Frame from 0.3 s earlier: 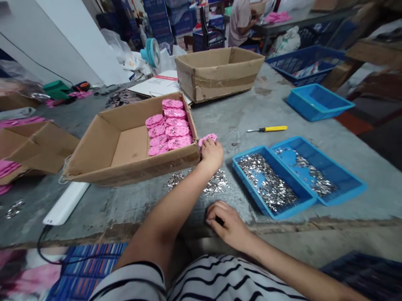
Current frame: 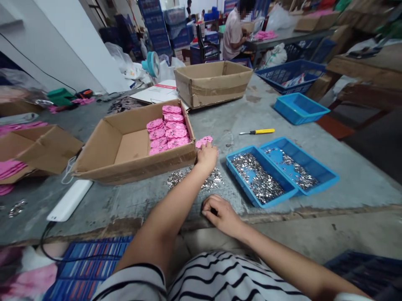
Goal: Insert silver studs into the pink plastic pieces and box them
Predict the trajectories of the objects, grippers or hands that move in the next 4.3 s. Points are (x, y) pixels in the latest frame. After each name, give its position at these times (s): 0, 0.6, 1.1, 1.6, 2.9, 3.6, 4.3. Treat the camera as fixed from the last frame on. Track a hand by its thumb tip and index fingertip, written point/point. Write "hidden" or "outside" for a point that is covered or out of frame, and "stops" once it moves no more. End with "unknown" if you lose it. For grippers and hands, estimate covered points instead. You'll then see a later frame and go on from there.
small stack of pink plastic pieces: (205, 145) (199, 197) (194, 214) (179, 218) (195, 211) (187, 213) (193, 212)
left hand: (211, 152)/(214, 151) (198, 196)/(201, 179) (199, 210)/(192, 192) (189, 210)/(182, 204) (212, 214)/(207, 205) (201, 212)/(194, 203) (191, 204)/(198, 196)
right hand: (203, 210)/(206, 214) (249, 178)/(246, 177) (255, 174)/(255, 177) (262, 171)/(260, 174) (204, 212)/(211, 214) (201, 212)/(208, 215) (199, 214)/(203, 218)

